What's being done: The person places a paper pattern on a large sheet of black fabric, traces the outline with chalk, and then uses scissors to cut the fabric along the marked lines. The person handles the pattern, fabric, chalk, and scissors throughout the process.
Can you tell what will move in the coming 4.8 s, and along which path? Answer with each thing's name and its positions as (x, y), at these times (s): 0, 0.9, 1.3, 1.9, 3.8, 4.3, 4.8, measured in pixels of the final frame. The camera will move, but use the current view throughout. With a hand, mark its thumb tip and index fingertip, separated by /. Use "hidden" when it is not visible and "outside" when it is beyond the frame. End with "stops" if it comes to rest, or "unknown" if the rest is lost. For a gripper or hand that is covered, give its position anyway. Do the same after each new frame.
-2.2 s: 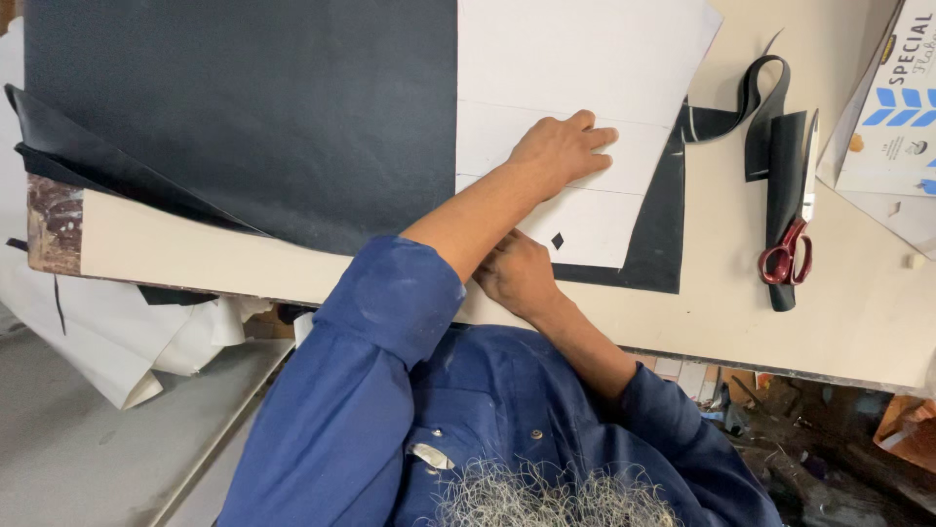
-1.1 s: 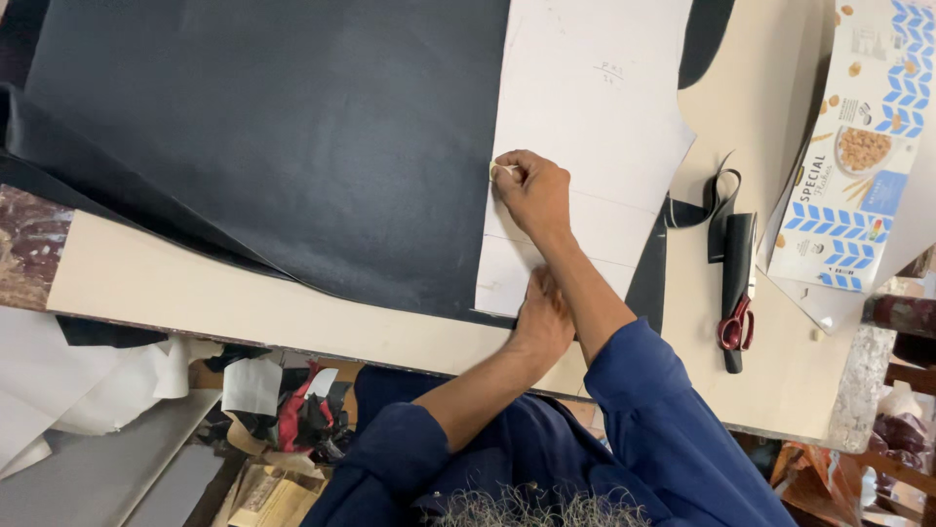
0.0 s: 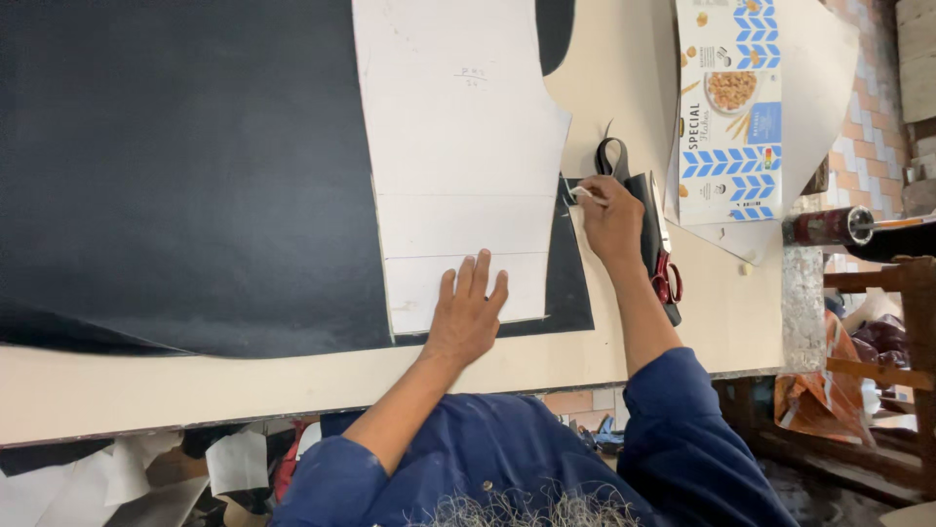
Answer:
white paper pattern: (461, 117) (453, 114) (423, 129) (427, 145) hidden hidden hidden
tailor's chalk: (585, 193) (430, 198) (368, 193) (375, 196) hidden hidden hidden
flattened cereal box cardboard: (730, 81) (730, 81) (730, 81) (730, 81) (705, 110) (719, 114) (700, 95)
left hand: (489, 313)/(501, 274) (489, 312)/(498, 277) (505, 311)/(510, 284) (507, 326)/(511, 297) unknown
right hand: (581, 195)/(582, 180) (431, 203)/(427, 183) (380, 196)/(371, 185) (381, 196)/(377, 182) (661, 240)/(691, 194) (670, 233)/(708, 197) (674, 216)/(684, 188)

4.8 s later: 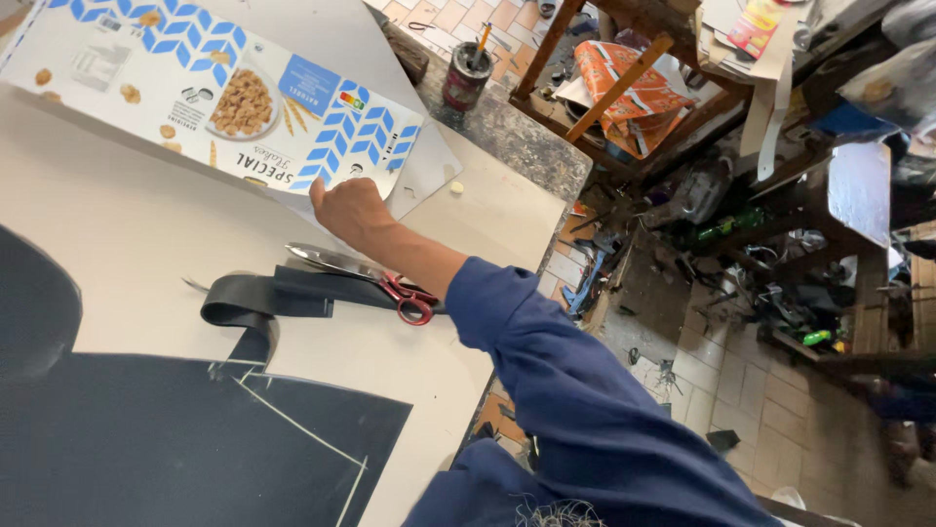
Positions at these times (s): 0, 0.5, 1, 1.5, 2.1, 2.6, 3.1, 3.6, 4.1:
flattened cereal box cardboard: (219, 95) hidden hidden outside outside outside outside outside outside
left hand: (180, 482)/(159, 468) outside outside outside outside outside outside outside outside
right hand: (340, 210)/(320, 178) (314, 269)/(260, 269) (230, 247)/(196, 250) (266, 296)/(253, 286) (277, 275)/(283, 225) (256, 251)/(301, 203) (235, 223)/(240, 164) (198, 232)/(215, 209) (246, 267)/(248, 214)

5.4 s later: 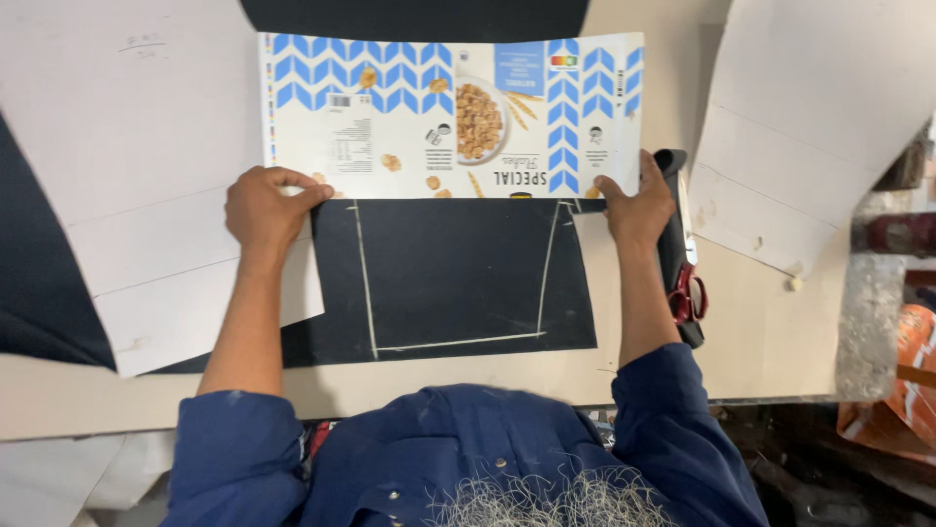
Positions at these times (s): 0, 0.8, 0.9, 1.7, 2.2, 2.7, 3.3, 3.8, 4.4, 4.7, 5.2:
tailor's chalk: (292, 190) (294, 187) (301, 167) (364, 202) (341, 209) (549, 200) hidden hidden hidden hidden hidden
flattened cereal box cardboard: (452, 119) (443, 110) (452, 110) (423, 125) (407, 123) (428, 116) (471, 122) (422, 127) (423, 130) (408, 132) (689, 28)
left hand: (333, 195)/(312, 193) (325, 194)/(300, 187) (328, 189)/(302, 162) (314, 178)/(316, 126) (312, 165)/(310, 126) (322, 204)/(317, 122) (342, 194)/(332, 176) (343, 207)/(320, 184) (333, 202)/(321, 180) (331, 209)/(321, 191) (309, 206)/(300, 191)
right hand: (600, 180)/(644, 151) (597, 170)/(644, 148) (598, 170)/(645, 149) (370, 207)/(367, 189) (345, 214)/(341, 206) (546, 202)/(544, 191) (658, 159)/(665, 134) (633, 132)/(627, 135) (619, 143)/(612, 129) (606, 129)/(597, 133) (785, 161)/(778, 144)

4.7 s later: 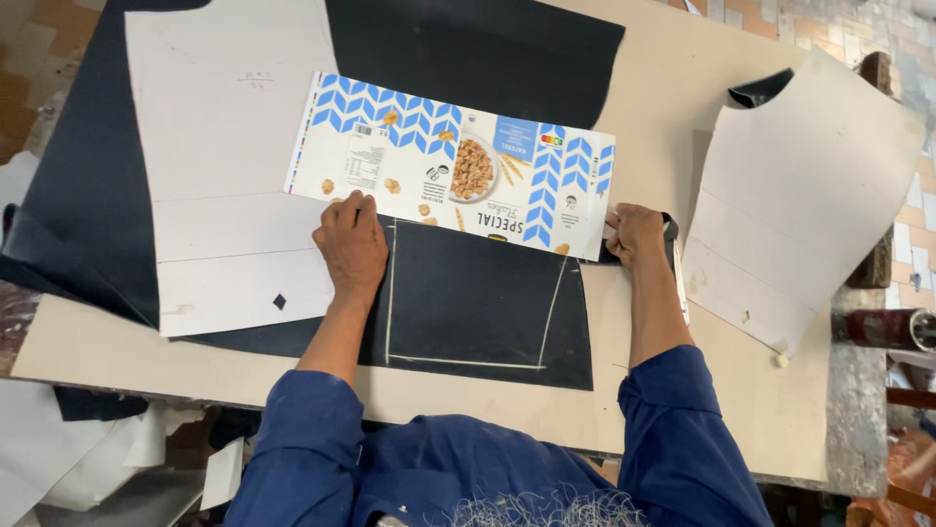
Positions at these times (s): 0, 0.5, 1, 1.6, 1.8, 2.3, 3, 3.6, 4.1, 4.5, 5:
white paper pattern: (237, 117) (237, 117) (215, 106) (358, 151) (404, 168) (415, 155) (426, 149) (421, 147) (419, 145) (415, 142) (419, 163)
flattened cereal box cardboard: (450, 165) (681, 113) (684, 178) stops
left hand: (374, 218)/(369, 201) (357, 212)/(353, 197) (265, 211)/(222, 185) (295, 259)/(268, 223) (344, 281)/(315, 243) (350, 268)/(315, 235) (359, 259)/(326, 224) (346, 255)/(319, 233) (346, 255)/(318, 235) (345, 253)/(316, 231) (447, 145)/(426, 117)
right hand: (617, 204)/(610, 207) (770, 250)/(765, 236) (736, 339)/(724, 338) (520, 294)/(523, 286) (505, 277)/(516, 255) (497, 265)/(512, 238) (518, 225)/(546, 183) (505, 223)/(535, 178) (502, 221)/(533, 175) (500, 221)/(531, 174) (500, 226)/(531, 183)

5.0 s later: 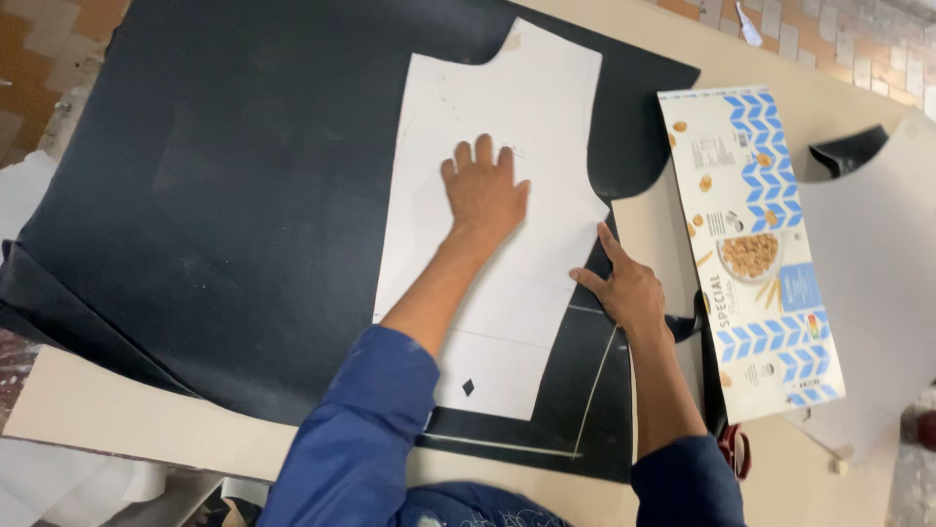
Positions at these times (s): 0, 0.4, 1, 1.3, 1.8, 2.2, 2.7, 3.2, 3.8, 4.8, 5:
white paper pattern: (490, 205) (489, 201) (489, 193) (491, 189) (491, 186) (487, 187) (478, 180) (474, 179) (465, 177) (470, 203) (473, 205)
tailor's chalk: hidden hidden (653, 195) (589, 42) (521, 13) (599, 44) (595, 52) (589, 132) (633, 205) (611, 232) (604, 275)
left hand: (523, 188)/(502, 155) (526, 176)/(522, 148) (550, 114)/(551, 74) (552, 122)/(557, 71) (550, 126)/(557, 76) (552, 123)/(557, 73) (567, 130)/(559, 79) (571, 134)/(560, 79) (568, 151)/(551, 89) (564, 175)/(547, 119) (566, 174)/(547, 121)
right hand: (569, 277)/(604, 231) (567, 273)/(607, 223) (633, 200)/(636, 185) (586, 50)/(587, 41) (521, 16)/(522, 2) (599, 45)/(602, 32) (594, 52)/(598, 44) (588, 133)/(589, 128) (632, 206)/(631, 199) (606, 237)/(613, 228) (600, 277)/(605, 269)

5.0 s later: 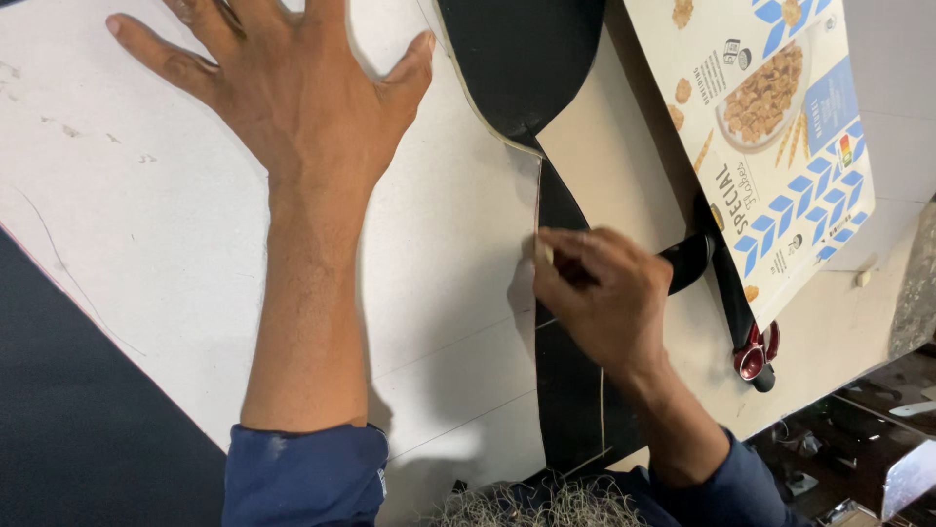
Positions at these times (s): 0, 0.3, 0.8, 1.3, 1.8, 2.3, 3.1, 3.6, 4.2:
white paper pattern: (278, 205) (297, 201) (304, 202) (269, 211) (284, 127) (271, 212) (274, 208) (294, 210) (278, 216)
tailor's chalk: (544, 252) (602, 334) (564, 311) (586, 300) (572, 242) (205, 328) (179, 392) (166, 425) outside
left hand: (424, 46)/outside (431, 50)/outside (431, 60)/outside (426, 14)/outside (392, 15)/outside (326, 224)/(247, 190) (326, 238)/(252, 189) (345, 237)/(246, 172) (353, 252)/(249, 184)
right hand: (539, 257)/(544, 238) (593, 339)/(599, 324) (574, 311)/(574, 304) (606, 313)/(599, 308) (582, 254)/(590, 209) (228, 337)/(182, 321) (227, 487)/(203, 495) (157, 395)/(152, 402) outside

